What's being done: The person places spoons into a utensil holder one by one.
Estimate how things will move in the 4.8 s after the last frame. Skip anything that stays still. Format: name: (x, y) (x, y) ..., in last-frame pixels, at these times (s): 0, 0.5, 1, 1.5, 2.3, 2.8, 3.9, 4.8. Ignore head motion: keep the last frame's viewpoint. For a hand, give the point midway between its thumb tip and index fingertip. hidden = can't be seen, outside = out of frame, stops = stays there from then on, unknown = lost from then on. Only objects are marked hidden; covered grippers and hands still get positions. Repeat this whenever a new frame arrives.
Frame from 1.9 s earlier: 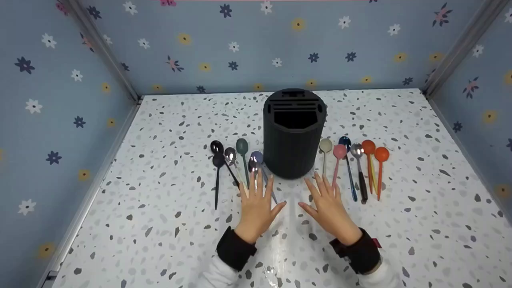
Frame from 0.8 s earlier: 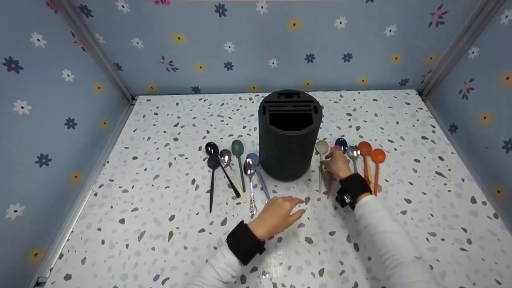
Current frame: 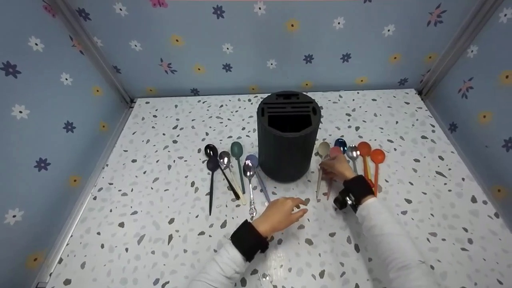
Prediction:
beige plastic spoon: (321, 166) (323, 177) (320, 178) (319, 177) (323, 163) (325, 143) (325, 86) (324, 82)
left hand: (301, 203) (302, 195) (305, 193) (307, 194) (310, 185) (311, 166) (306, 113) (306, 102)
right hand: (314, 164) (318, 171) (317, 174) (315, 173) (321, 157) (321, 137) (318, 82) (318, 74)

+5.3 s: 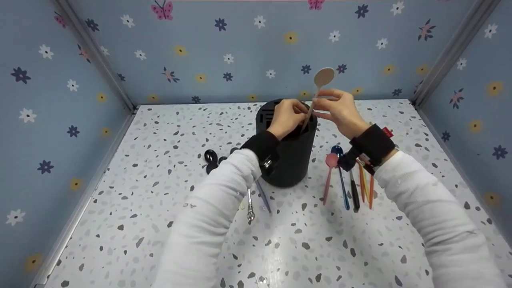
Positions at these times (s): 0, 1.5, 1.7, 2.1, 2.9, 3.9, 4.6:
beige plastic spoon: (314, 99) (305, 123) stops
left hand: (301, 110) (309, 136) (311, 144) (308, 161) (304, 176) (306, 189) (307, 196)
right hand: (310, 93) (329, 126) (330, 129) (334, 143) (334, 157) (332, 167) (331, 167)

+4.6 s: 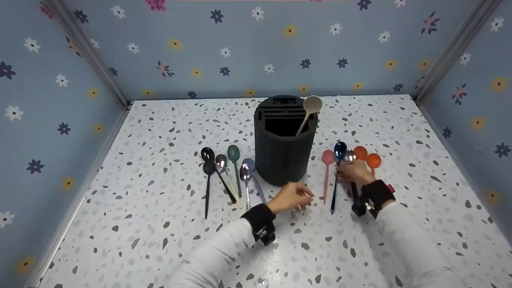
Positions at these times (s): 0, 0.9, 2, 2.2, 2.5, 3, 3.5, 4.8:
shiny blue metal spoon: (337, 174) (325, 177) (322, 177) (322, 175) (323, 171) (322, 165) (322, 153) (323, 101)
left hand: (307, 195) (307, 195) (310, 199) (310, 198) (310, 195) (310, 190) (309, 179) (307, 134)
right hand: (331, 165) (320, 168) (317, 167) (317, 166) (318, 162) (318, 155) (318, 143) (318, 93)

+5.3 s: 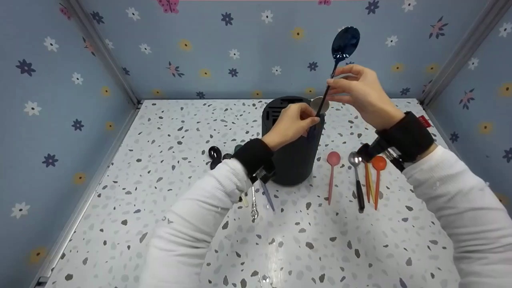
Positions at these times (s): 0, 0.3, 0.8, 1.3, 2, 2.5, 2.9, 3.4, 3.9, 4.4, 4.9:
shiny blue metal spoon: (330, 83) (327, 79) (319, 80) (314, 89) (305, 107) (300, 112) (293, 118) stops
left hand: (312, 116) (309, 110) (304, 109) (301, 108) (300, 108) (292, 102) (292, 97) (305, 107) (318, 125) (323, 146) (323, 165)
right hand: (324, 74) (321, 71) (313, 72) (309, 80) (303, 93) (307, 95) (314, 98) (324, 102) (336, 111) (336, 125) (331, 140)

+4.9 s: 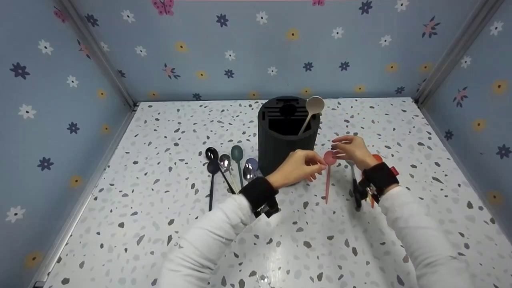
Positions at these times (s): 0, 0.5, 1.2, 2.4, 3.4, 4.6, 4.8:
left hand: (319, 163) (313, 174) (309, 182) (307, 188) (306, 192) stops
right hand: (327, 140) (326, 151) (325, 159) (323, 168) (320, 170) (315, 171) (315, 170)

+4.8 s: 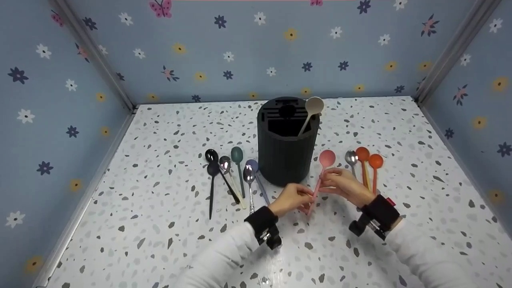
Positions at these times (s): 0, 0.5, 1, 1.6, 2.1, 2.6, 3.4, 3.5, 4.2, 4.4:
pink plastic spoon: (320, 179) (322, 176) (324, 170) (329, 151) (331, 133) (331, 114) (322, 94) (321, 94) (313, 98) (311, 100)
left hand: (309, 195) (310, 193) (312, 187) (315, 170) (316, 155) (314, 137) (304, 114) (303, 113) (298, 113) (297, 113)
right hand: (316, 171) (318, 169) (320, 162) (324, 144) (326, 127) (327, 107) (319, 87) (317, 87) (310, 90) (309, 91)

